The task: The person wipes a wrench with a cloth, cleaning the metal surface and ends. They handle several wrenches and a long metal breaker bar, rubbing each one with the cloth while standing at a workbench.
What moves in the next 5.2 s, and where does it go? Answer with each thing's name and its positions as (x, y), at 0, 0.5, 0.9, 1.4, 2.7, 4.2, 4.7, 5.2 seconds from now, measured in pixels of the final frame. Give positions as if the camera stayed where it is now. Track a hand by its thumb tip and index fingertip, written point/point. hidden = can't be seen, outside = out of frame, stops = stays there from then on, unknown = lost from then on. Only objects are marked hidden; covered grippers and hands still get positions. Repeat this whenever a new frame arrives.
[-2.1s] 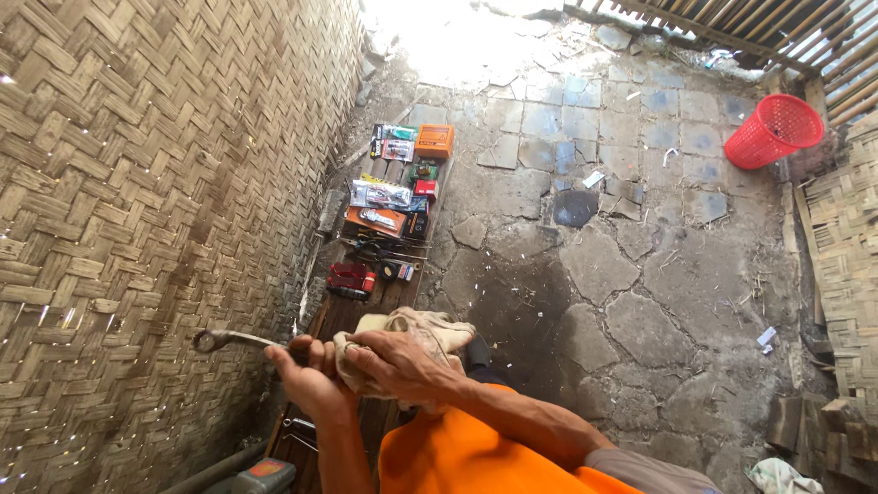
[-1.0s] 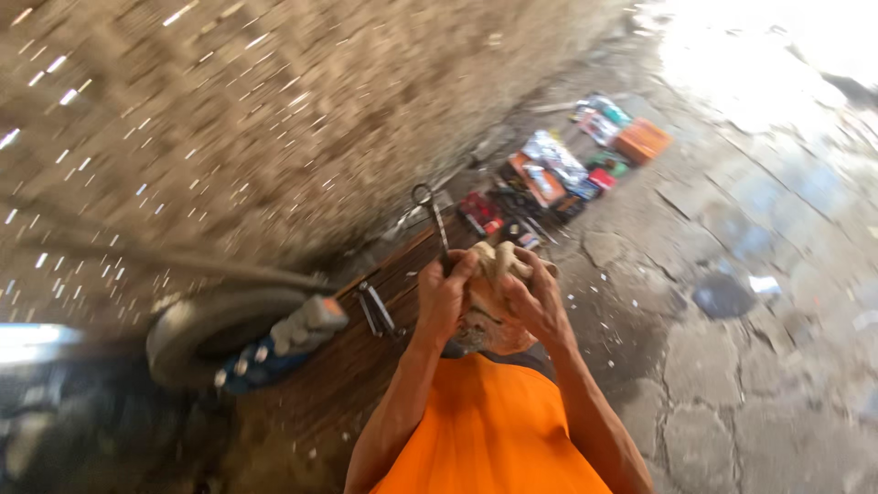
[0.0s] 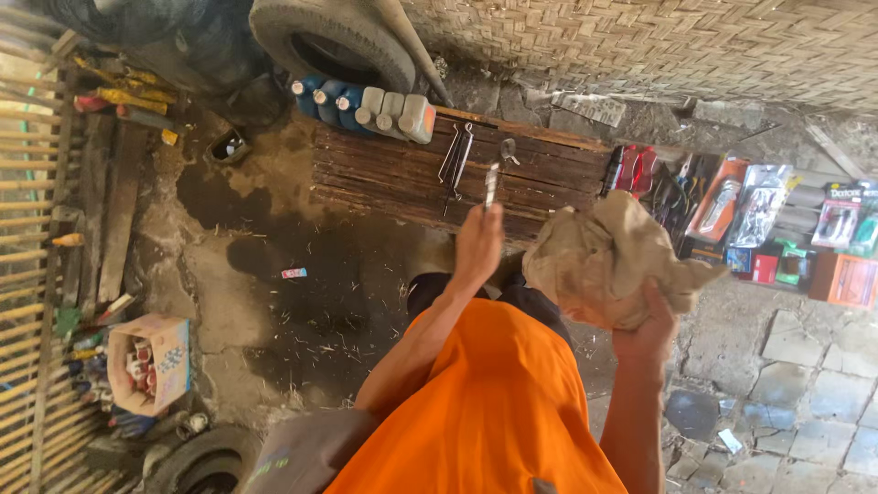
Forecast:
beige cleaning cloth: (606, 261) (583, 233) (554, 209) (522, 191) (524, 181) (570, 248) (601, 270) (642, 304)
large offset ring wrench: (491, 189) (465, 195) (472, 170) (487, 160) (487, 143) (447, 168) stops
left hand: (495, 208)/(498, 225) (468, 210)/(469, 206) (475, 175)/(469, 170) (485, 158)/(482, 154) (488, 145)/(482, 142) (540, 215)/(538, 214) (563, 222)/(558, 223) (583, 220)/(579, 221)
right hand: (651, 280)/(655, 260) (596, 238)/(593, 224) (563, 216)/(565, 208) (530, 194)/(540, 189) (530, 185)/(533, 183) (584, 269)/(582, 258) (624, 313)/(632, 295) (671, 361)/(687, 350)

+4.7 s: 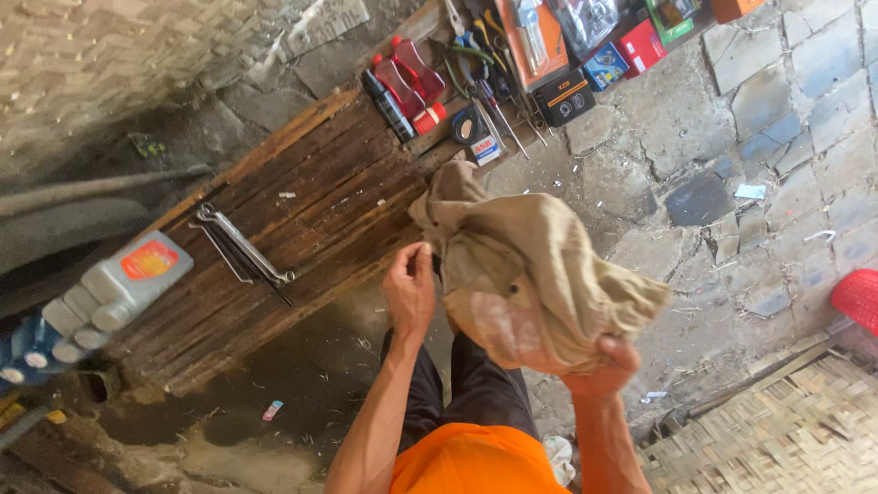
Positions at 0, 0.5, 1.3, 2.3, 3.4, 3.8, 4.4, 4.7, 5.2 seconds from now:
beige cleaning cloth: (528, 277) (614, 271) (597, 164) (589, 150) (593, 153) (639, 200) (709, 328) (722, 410) (807, 425)
slim offset ring wrench: (503, 121) (503, 121) (503, 121) (511, 95) (507, 103) (538, 130) (730, 412) outside outside
left hand: (426, 245)/(423, 242) (450, 220)/(447, 217) (532, 136)/(529, 135) (527, 118)/(522, 117) (490, 125)/(494, 130) (495, 177)/(505, 183) (689, 401)/(706, 394) (741, 490)/(747, 470) outside
right hand: (605, 339)/(594, 279) (717, 364)/(721, 305) (609, 190)/(617, 174) (596, 172)/(603, 160) (604, 173)/(603, 173) (689, 201)/(664, 198) (821, 330)/(747, 311) (776, 433)/(745, 396) outside

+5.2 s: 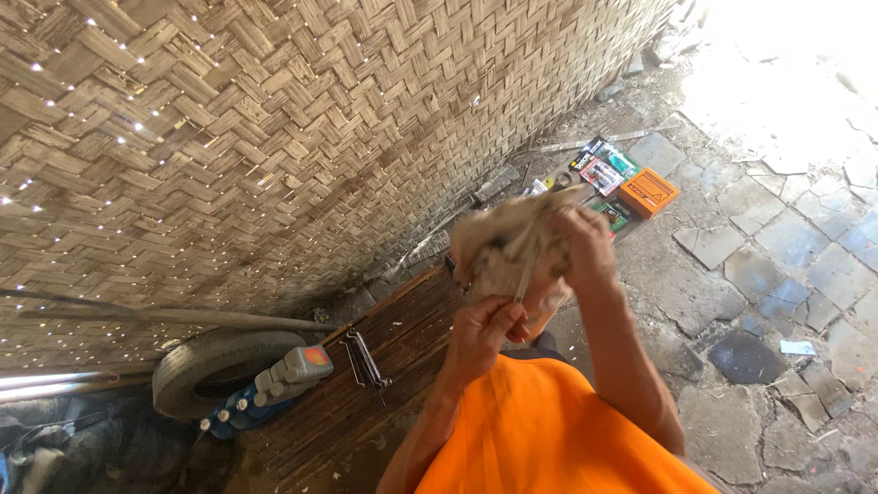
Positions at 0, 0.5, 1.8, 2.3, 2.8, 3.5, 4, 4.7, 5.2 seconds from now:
beige cleaning cloth: (514, 250) (501, 264) (519, 291) (531, 302) (507, 313) (500, 329) (493, 363) (503, 339) (524, 281)
slim offset ring wrench: (527, 272) (509, 230) (528, 238) (520, 248) (480, 235) (451, 239) (488, 255) (475, 264) (476, 274)
left hand: (515, 306)/(523, 317) (498, 278)/(513, 286) (496, 294)/(500, 299) (529, 255)/(536, 255) (481, 238)/(491, 235) (447, 237)/(456, 226) (491, 255)/(502, 248) (473, 261)/(481, 256) (484, 282)/(486, 284)
right hand: (555, 213)/(546, 211) (509, 256)/(501, 261) (528, 288)/(522, 289) (522, 305)/(513, 300) (505, 329)/(501, 313) (514, 301)/(491, 286) (506, 299)/(497, 307) (510, 295)/(496, 310) (565, 243)/(541, 238)

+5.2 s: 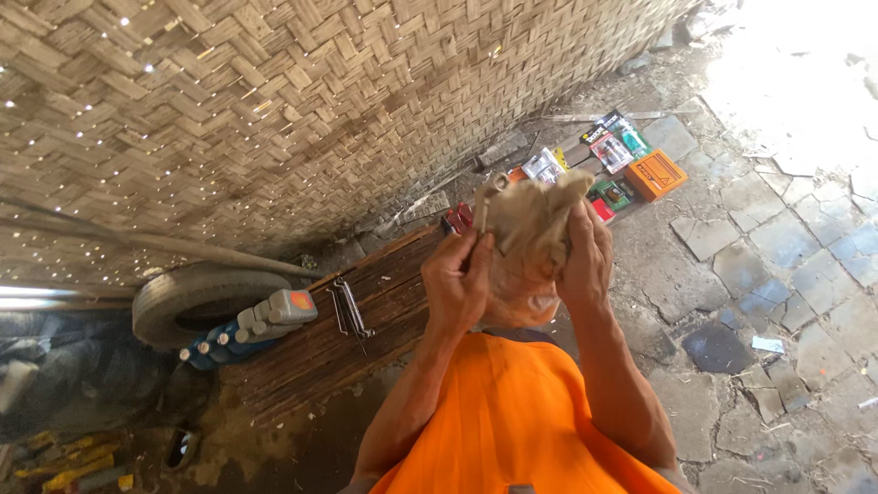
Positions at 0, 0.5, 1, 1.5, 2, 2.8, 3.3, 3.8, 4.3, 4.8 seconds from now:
beige cleaning cloth: (528, 244) (498, 222) (499, 222) (499, 221) (545, 217) (502, 269) (488, 242) (498, 268) (472, 307) (467, 303)
slim offset ring wrench: (480, 231) (494, 253) (485, 282) (488, 281) (483, 274) (486, 254) (484, 254) (458, 227) (461, 251) (450, 261)
left hand: (487, 240)/(489, 242) (506, 258)/(500, 236) (514, 268)/(516, 286) (513, 263)/(518, 274) (492, 264)/(504, 264) (494, 251)/(493, 238) (490, 256)/(489, 233) (464, 223)/(470, 218) (433, 177)/(462, 183) (422, 178)/(440, 211)
right hand: (577, 209)/(551, 201) (526, 178)/(523, 200) (527, 201)/(534, 198) (526, 210)/(533, 202) (621, 170)/(591, 163) (505, 231)/(498, 223) (510, 227)/(504, 227) (498, 248)/(487, 253) (477, 278)/(472, 280) (480, 263)/(466, 264)

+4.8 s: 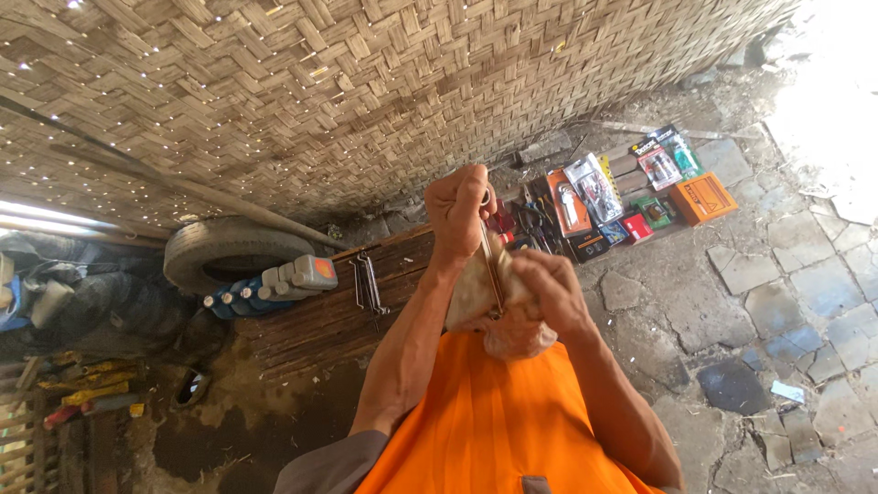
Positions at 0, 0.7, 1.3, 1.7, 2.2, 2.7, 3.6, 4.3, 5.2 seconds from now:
beige cleaning cloth: (497, 302) (492, 286) (481, 289) (487, 266) (498, 270) (484, 276) (510, 242) (502, 255) (511, 235)
slim offset ring wrench: (490, 258) (460, 236) (452, 235) (440, 229) (445, 231) (433, 219) (506, 246) (509, 225) (509, 248)
left hand: (477, 169)/(488, 206) (416, 150)/(441, 188) (400, 163)/(423, 197) (364, 170)/(403, 198) (356, 184)/(390, 197) (344, 219)/(380, 214) (443, 283)/(465, 265) (494, 262)/(506, 274) (506, 277)/(507, 270)
right hand: (518, 264)/(502, 263) (497, 277)/(493, 263) (490, 270)/(486, 262) (501, 269)/(494, 260) (525, 235)/(515, 227) (514, 232)/(496, 231) (527, 209)/(521, 210) (517, 249)/(509, 242) (539, 223)/(527, 220)

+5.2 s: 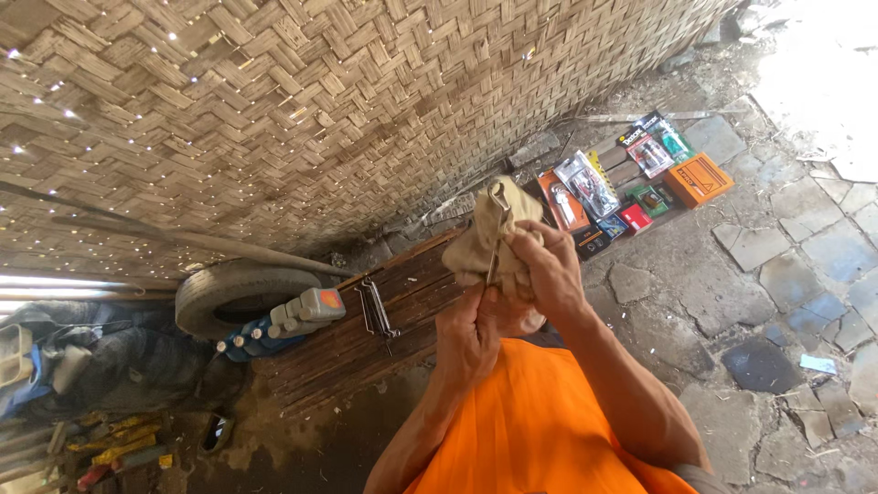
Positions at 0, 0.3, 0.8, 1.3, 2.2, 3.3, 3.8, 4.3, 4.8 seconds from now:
beige cleaning cloth: (494, 250) (500, 248) (517, 269) (508, 257) (524, 249) (528, 249) (507, 283) (497, 279) (485, 296)
slim offset ring wrench: (492, 263) (491, 265) (489, 261) (500, 273) (498, 289) (465, 296) (455, 236) (446, 240) (433, 260)
left hand: (492, 293)/(493, 286) (486, 295)/(484, 280) (483, 294)/(492, 294) (490, 300)/(492, 299) (500, 293)/(495, 306) (447, 271)/(473, 282) (451, 240)/(475, 232) (434, 222)/(444, 206) (383, 226)/(401, 206)
right hand: (519, 235)/(508, 234) (520, 234)/(509, 232) (545, 226)/(535, 240) (533, 226)/(525, 233) (559, 223)/(541, 230) (585, 205)/(560, 191) (480, 297)/(483, 262) (472, 285)/(478, 265) (489, 262)/(474, 259)

